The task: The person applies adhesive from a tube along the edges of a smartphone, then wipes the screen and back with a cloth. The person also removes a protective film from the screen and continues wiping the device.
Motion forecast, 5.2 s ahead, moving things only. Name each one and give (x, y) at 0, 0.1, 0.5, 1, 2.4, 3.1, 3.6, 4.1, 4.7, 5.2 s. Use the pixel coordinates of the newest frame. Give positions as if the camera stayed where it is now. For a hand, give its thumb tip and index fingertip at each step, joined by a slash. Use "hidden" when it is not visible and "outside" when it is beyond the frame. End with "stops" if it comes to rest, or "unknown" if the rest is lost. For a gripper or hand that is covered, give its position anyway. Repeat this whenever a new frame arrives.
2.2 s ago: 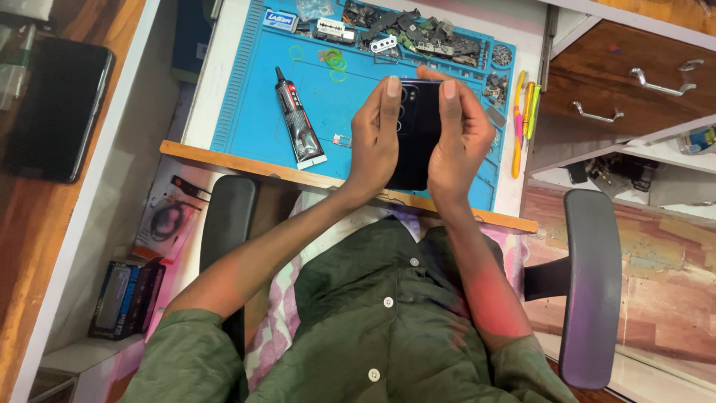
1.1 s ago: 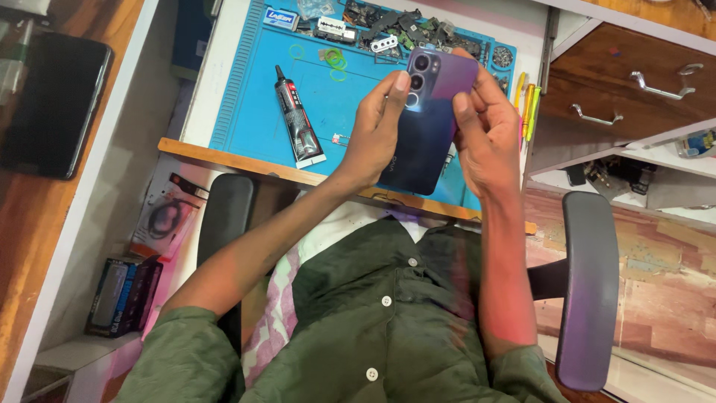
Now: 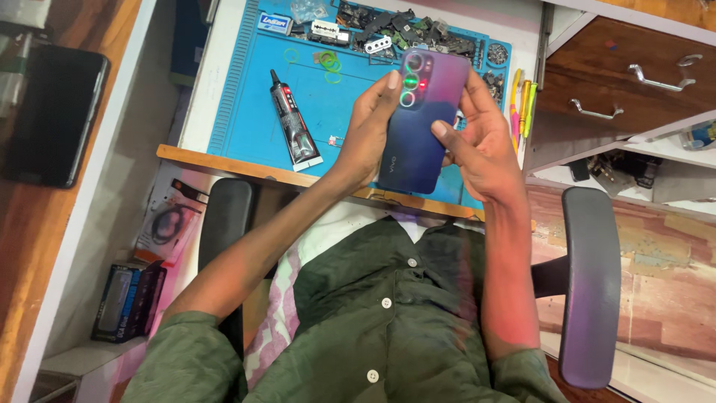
dark blue Vivo smartphone: (423, 121) (432, 121) (436, 119) (444, 120) (445, 92) (371, 84) (361, 92) (344, 93) (353, 92) (354, 95)
left hand: (395, 79)/(423, 85) (412, 89)/(429, 75) (422, 114)/(427, 63) (427, 131)/(435, 74) (425, 133)/(413, 52) (384, 74)/(397, 47) (362, 67)/(387, 52) (332, 58)/(359, 38) (316, 61)/(366, 39) (314, 57)/(372, 47)
right hand: (435, 126)/(457, 60) (443, 125)/(462, 60) (449, 126)/(469, 61) (460, 125)/(471, 65) (450, 125)/(446, 98) (417, 124)/(402, 104) (412, 134)/(396, 113) (369, 154)/(378, 124) (370, 160)/(352, 126) (359, 169)/(356, 120)

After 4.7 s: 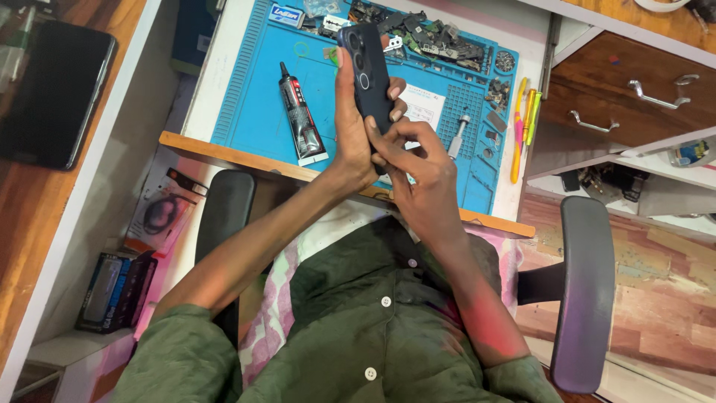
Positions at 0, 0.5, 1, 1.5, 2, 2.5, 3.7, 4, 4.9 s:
dark blue Vivo smartphone: (370, 90) (371, 92) (373, 90) (410, 107) (417, 113) (418, 114) (420, 126) (426, 131) (443, 137)
clear printed screen film: hidden hidden hidden (407, 107) (414, 113) (416, 114) (419, 129) (426, 133) (443, 139)
left hand: (336, 55)/(385, 37) (334, 52)/(391, 45) (338, 56)/(390, 41) (413, 85)/(401, 54) (415, 88)/(405, 57) (426, 99)/(405, 60) (430, 107)/(434, 93) (421, 101)/(426, 90) (445, 134)/(442, 118)
right hand: (383, 159)/(369, 124) (373, 167)/(373, 118) (377, 162)/(369, 109) (429, 130)/(433, 126) (435, 132)/(440, 131) (442, 138)/(446, 131) (451, 149)/(453, 141) (457, 155)/(460, 147) (479, 154)/(470, 136)

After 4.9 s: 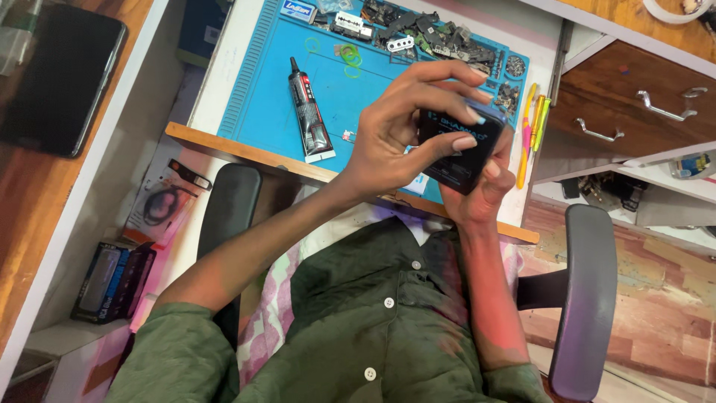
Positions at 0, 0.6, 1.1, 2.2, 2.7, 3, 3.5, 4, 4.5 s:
dark blue Vivo smartphone: (459, 143) (461, 144) (406, 83) (445, 119) (444, 128) (446, 136) (446, 151) (447, 155) (414, 112)
white printed backing sheet: (416, 182) (416, 182) (416, 182) (458, 123) (448, 138) (450, 145) (460, 160) (463, 166) (490, 125)
clear printed screen film: (459, 146) (461, 147) (406, 83) hidden hidden hidden hidden hidden (414, 118)
left hand: (464, 141)/(461, 125) (465, 149)/(445, 65) (412, 80)/(397, 35) (460, 142)/(467, 93) (446, 148)/(468, 103) (445, 155)/(468, 106) (446, 169)/(457, 121) (448, 173)/(459, 126) (445, 124)/(435, 66)
right hand: (492, 162)/(483, 144) (501, 166)/(465, 137) (463, 109)/(456, 106) (471, 120)/(506, 97) (480, 122)/(482, 107) (486, 129)/(483, 112) (495, 128)/(503, 120) (491, 137)/(500, 133) (548, 88)/(550, 77)

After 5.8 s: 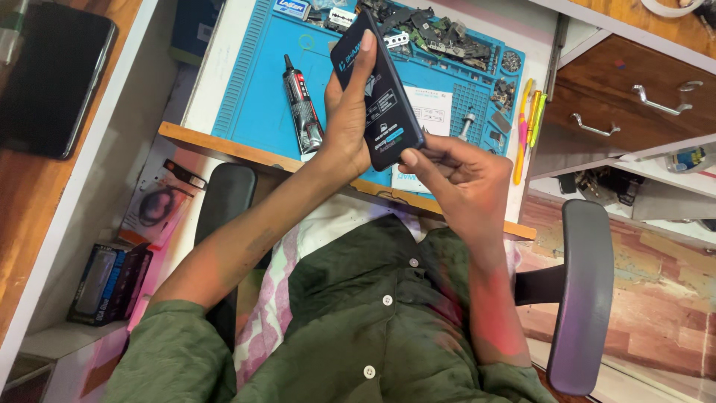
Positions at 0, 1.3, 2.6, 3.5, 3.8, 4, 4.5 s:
dark blue Vivo smartphone: (376, 92) (435, 118) (353, 54) (423, 114) (432, 124) (424, 113) (453, 163)
white printed backing sheet: (423, 132) (423, 132) (423, 132) (423, 132) (423, 132) (423, 132) (428, 116)
clear printed screen film: (374, 92) (436, 118) (420, 143) (423, 166) (424, 174) (425, 180) (426, 118)
left hand: (367, 40)/(377, 48) (411, 71)/(472, 60) (302, 13)/(380, 23) (396, 72)/(458, 92) (419, 84)/(474, 88) (402, 79)/(454, 73) (454, 187)/(477, 158)
right hand: (410, 156)/(413, 133) (488, 70)/(502, 52) (445, 92)/(451, 83) (408, 132)/(412, 101) (413, 151)/(407, 122) (436, 130)/(431, 100) (438, 118)/(436, 97)

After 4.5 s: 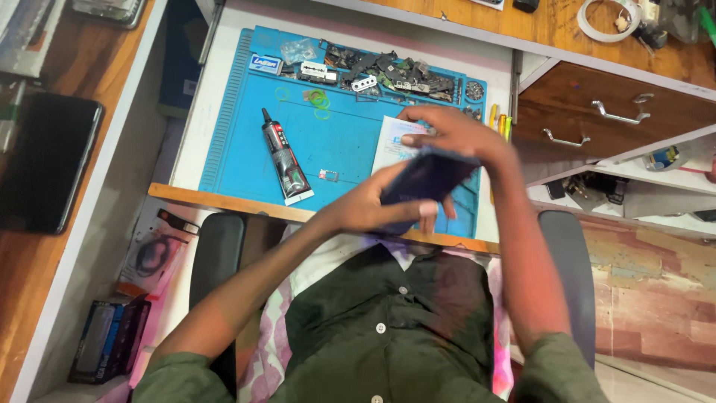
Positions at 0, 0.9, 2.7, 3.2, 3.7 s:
dark blue Vivo smartphone: (423, 188) (384, 231) (243, 270) (221, 262) (199, 255)
white printed backing sheet: (396, 148) (479, 193) hidden hidden hidden
clear printed screen film: (398, 146) (479, 195) hidden hidden hidden
left hand: (426, 211)/(445, 181) (395, 247)/(419, 214) (252, 269)/(274, 239) unknown
right hand: (410, 145)/(405, 125) (481, 165)/(478, 171) outside unknown

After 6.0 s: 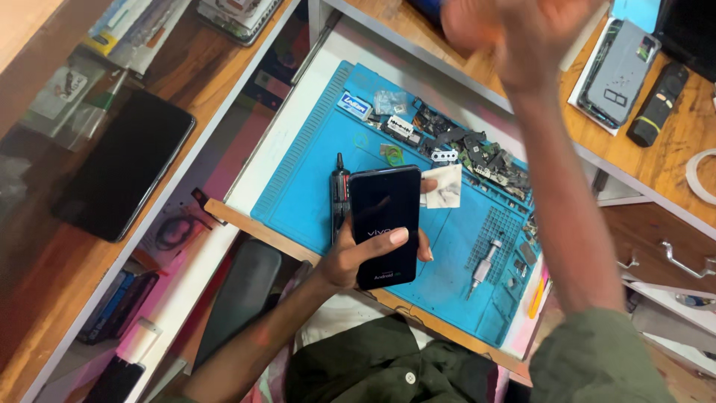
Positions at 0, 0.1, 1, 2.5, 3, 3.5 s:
dark blue Vivo smartphone: (385, 226) (377, 220) (379, 208) (379, 208) (381, 210) (382, 215)
small white cloth: (443, 186) (436, 177) (437, 169) (438, 168) (441, 170) (445, 174)
clear plastic bottle: hidden hidden (567, 107) (586, 113) (592, 117) (593, 120)
left hand: (403, 233)/(420, 183) (395, 226)/(411, 176) (389, 212)/(416, 163) (382, 213)/(413, 165) (379, 212)/(418, 168) (380, 222)/(428, 180)

